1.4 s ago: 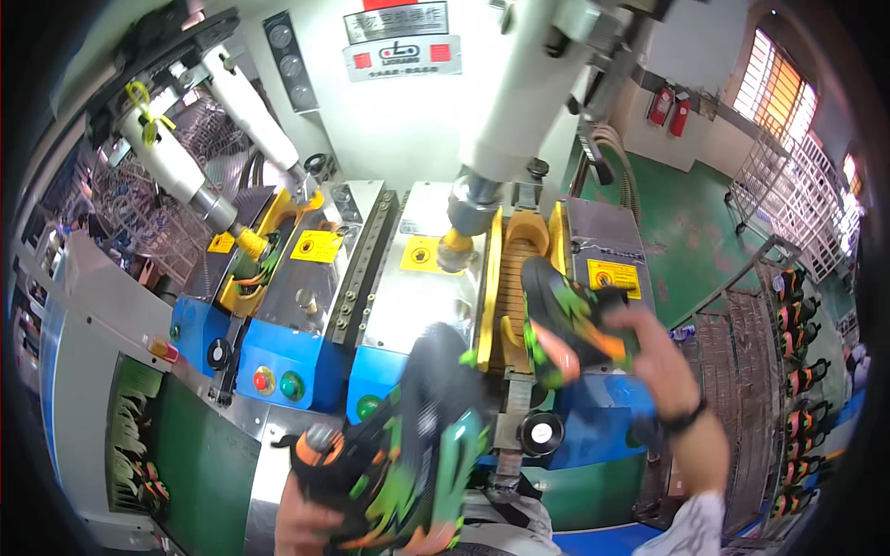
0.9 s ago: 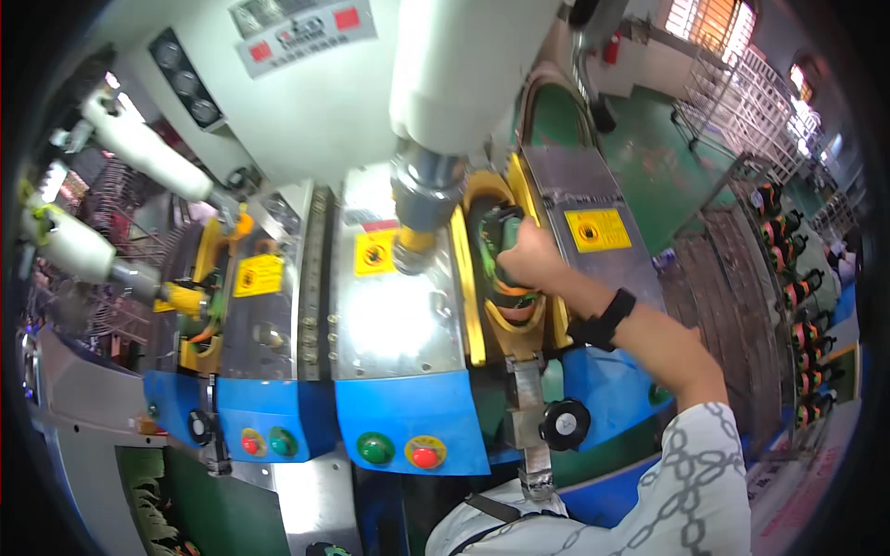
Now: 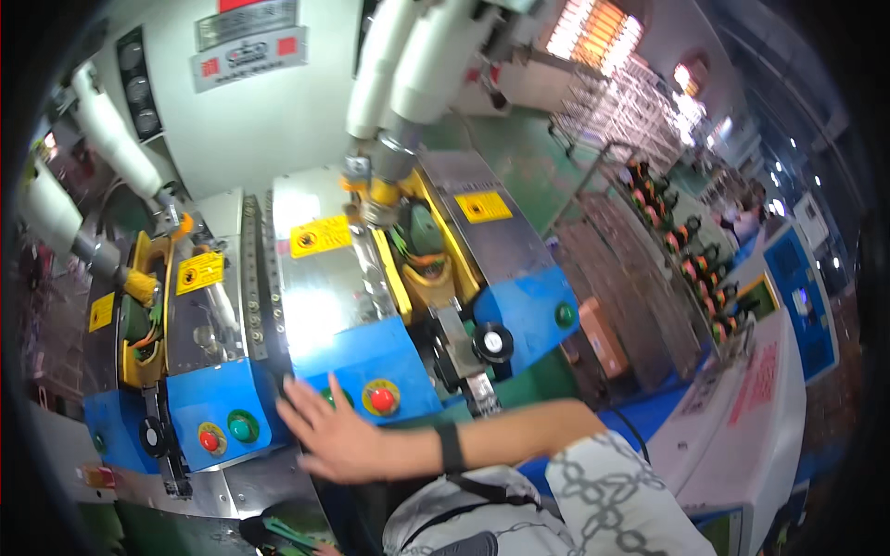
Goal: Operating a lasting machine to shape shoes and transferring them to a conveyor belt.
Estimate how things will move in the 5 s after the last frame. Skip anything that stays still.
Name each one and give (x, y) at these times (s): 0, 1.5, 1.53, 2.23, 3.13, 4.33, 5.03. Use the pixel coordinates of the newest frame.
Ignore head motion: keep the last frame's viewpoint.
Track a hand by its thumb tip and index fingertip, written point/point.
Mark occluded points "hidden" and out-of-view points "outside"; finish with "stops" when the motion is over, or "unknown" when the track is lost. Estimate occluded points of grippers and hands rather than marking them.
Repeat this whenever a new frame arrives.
black and green sneaker: (285, 537) (272, 542) (272, 542) (272, 542) (272, 542) outside outside
black and green sneaker: (142, 320) (89, 390) (92, 412) outside hidden outside outside
left hand: (293, 552)/(269, 550) (99, 430)/(84, 391) (109, 477)/(89, 437) outside outside outside outside
right hand: (309, 462)/(288, 409) (402, 468)/(403, 458) (392, 476)/(388, 465) (302, 539)/outside outside outside/(294, 549) outside

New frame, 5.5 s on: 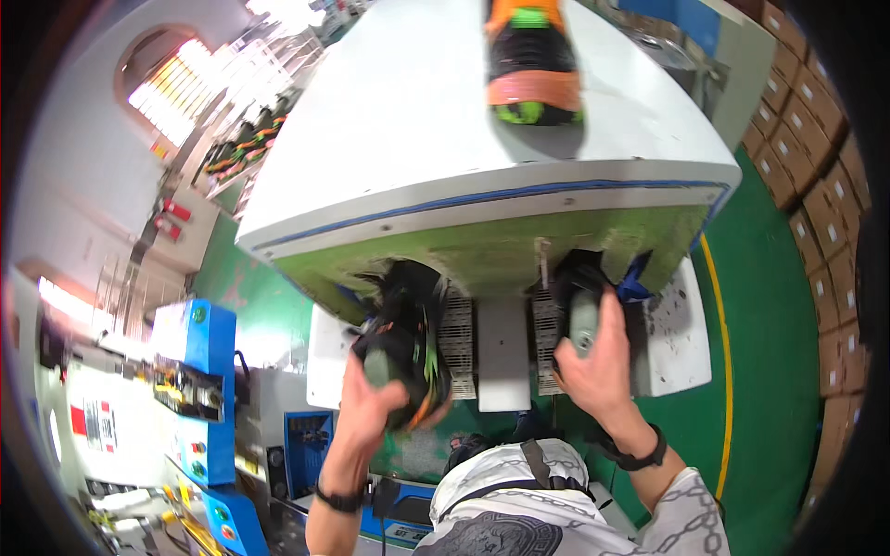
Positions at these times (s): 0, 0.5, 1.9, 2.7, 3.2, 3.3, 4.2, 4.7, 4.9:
black and green sneaker: (584, 306) (513, 340) hidden hidden hidden hidden hidden hidden hidden
black and green sneaker: (406, 345) (362, 341) hidden hidden hidden hidden hidden hidden hidden
black and green sneaker: hidden hidden outside outside (230, 530) (223, 528) (221, 523) (224, 514) (222, 509)
left hand: (402, 394)/(385, 339) (412, 465)/(398, 434) outside outside outside/(221, 547) outside/(208, 541) (216, 552)/(232, 531) (226, 543)/(235, 526) (223, 539)/(234, 523)
right hand: (578, 337)/(611, 284) (308, 537)/(271, 501) outside (267, 546)/(252, 549) (240, 506)/(218, 506) (241, 497)/(216, 501) (200, 481)/(198, 486) stops

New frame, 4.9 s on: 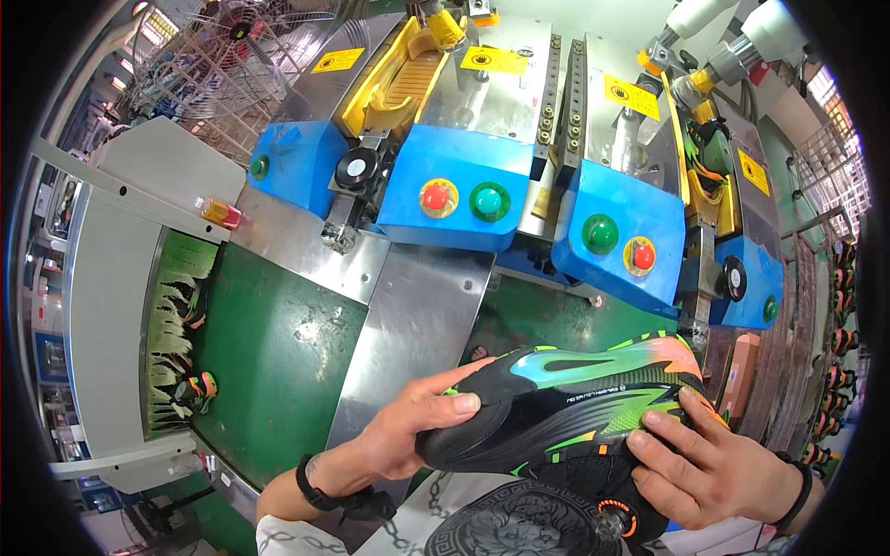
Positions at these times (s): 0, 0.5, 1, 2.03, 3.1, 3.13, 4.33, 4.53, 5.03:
black and green sneaker: (709, 153) (709, 153) (709, 153) (709, 153) (742, 205) (739, 215) (480, 347) (460, 356) (402, 401)
black and green sneaker: (563, 417) (561, 417) (558, 418) (691, 320) (769, 252) (766, 238) (729, 149) stops
left hand: (474, 400)/(506, 367) (457, 397)/(504, 359) (457, 404)/(494, 363) (677, 339)/(645, 281) (727, 222)/(690, 165) (724, 248)/(680, 179) (435, 391)/(435, 378) (427, 389)/(426, 377) (416, 437)/(384, 430)
right hand: (659, 488)/(651, 481) (664, 467)/(662, 461) (664, 466)/(665, 456) (694, 392)/(692, 342) (790, 297)/(787, 271) (790, 277)/(784, 252) (590, 213)/(607, 159) (523, 226)/(534, 180) (473, 396)/(461, 374)

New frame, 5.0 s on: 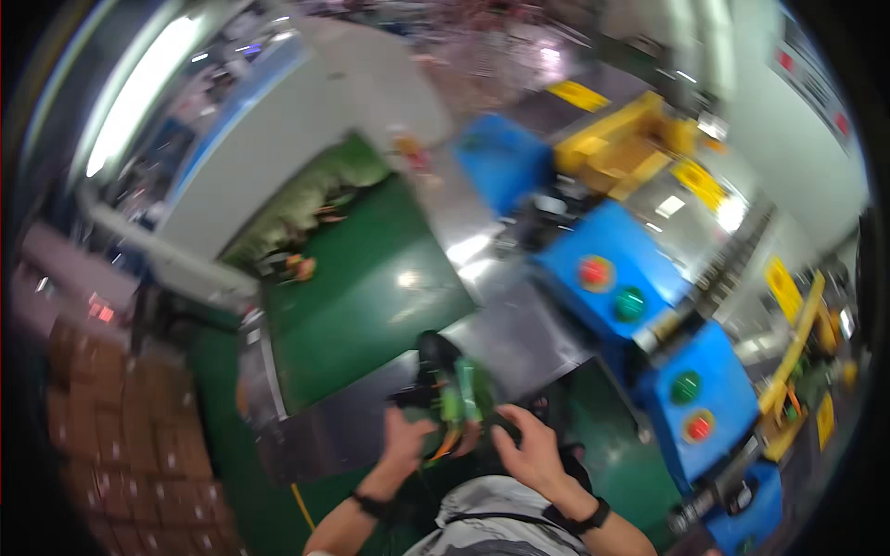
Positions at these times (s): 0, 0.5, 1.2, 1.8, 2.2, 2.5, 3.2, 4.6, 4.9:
black and green sneaker: (445, 393) (425, 361) stops
black and green sneaker: (288, 265) (288, 265) (281, 274) (332, 314) (473, 391) (536, 359) (514, 277) (510, 261) (511, 261)
left hand: (431, 426)/(412, 402) (397, 373)/(389, 353) (328, 348)/(320, 338) (312, 344)/(342, 305) (430, 377)/(454, 354) (473, 328)/(506, 297) (462, 190)/(505, 191) (459, 204)/(500, 193) (460, 196)/(513, 207)
right hand: (499, 431)/(504, 409) (420, 354)/(424, 341) (291, 272)/(296, 260) (349, 382)/(369, 345) (490, 440)/(516, 409) (539, 461)/(569, 413) (571, 378)/(574, 344) (555, 380)/(564, 344) (532, 426)/(570, 337)

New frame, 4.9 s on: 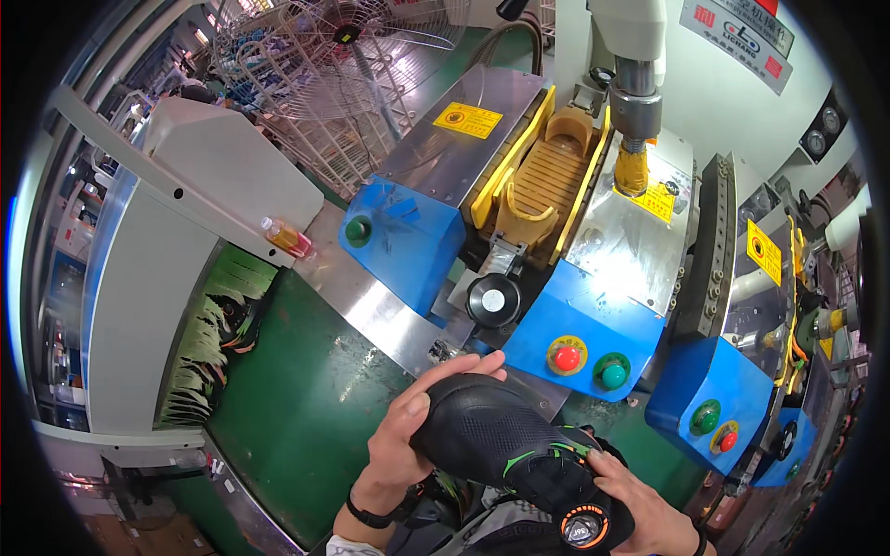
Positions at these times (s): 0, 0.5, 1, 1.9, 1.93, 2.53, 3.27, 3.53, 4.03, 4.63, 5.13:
black and green sneaker: (515, 452) (526, 454) (548, 464) (545, 431) (546, 426) (536, 178) (556, 159) (551, 164) stops
left hand: (416, 399)/(475, 352) (430, 410)/(495, 372) (449, 433)/(508, 393) (422, 401)/(464, 365) (433, 395)/(458, 369) (483, 398)/(469, 389) (497, 412)/(476, 406) (486, 407)/(476, 402) (478, 400)/(469, 391) (473, 356)/(457, 324) (469, 360)/(451, 328)
right hand: outside/(596, 478) (602, 539)/(606, 491) (620, 535)/(621, 511) (619, 528)/(618, 456) (611, 515)/(616, 450) (557, 157)/(558, 154) (566, 136)/(577, 134) (553, 142)/(562, 146) (541, 156)/(569, 150) (407, 276)/(421, 221) (429, 278)/(442, 237)

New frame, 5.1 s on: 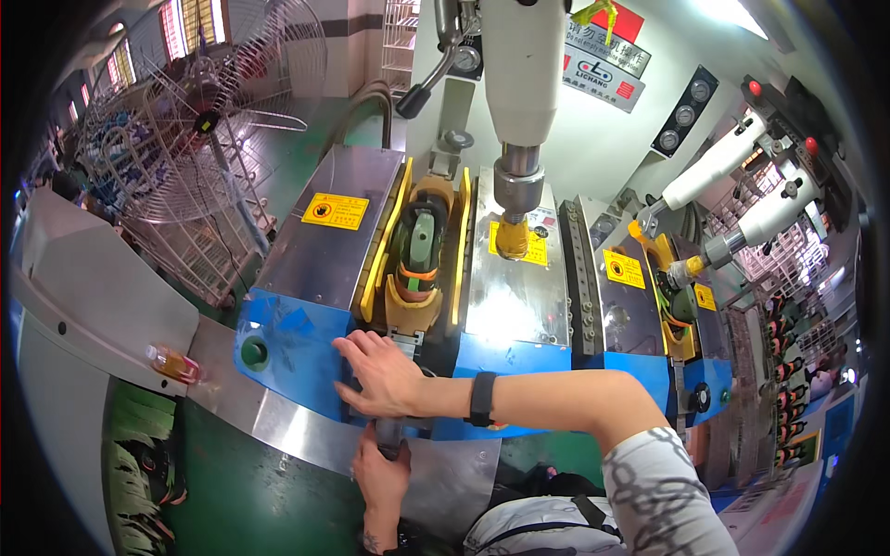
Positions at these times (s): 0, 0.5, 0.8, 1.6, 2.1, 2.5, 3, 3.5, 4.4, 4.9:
black and green sneaker: (398, 536) (398, 536) (398, 536) (398, 536) (398, 554) outside hidden hidden hidden hidden
black and green sneaker: hidden hidden hidden (165, 541) (165, 541) (165, 541) (165, 541) (165, 541) (165, 541) outside
left hand: (404, 446)/(374, 423) (399, 447)/(337, 427) (395, 465)/(328, 438) outside outside outside unknown
right hand: (344, 386)/(343, 343) (346, 404)/(333, 356) (356, 417)/(338, 364) (540, 547)/(526, 531) outside outside unknown

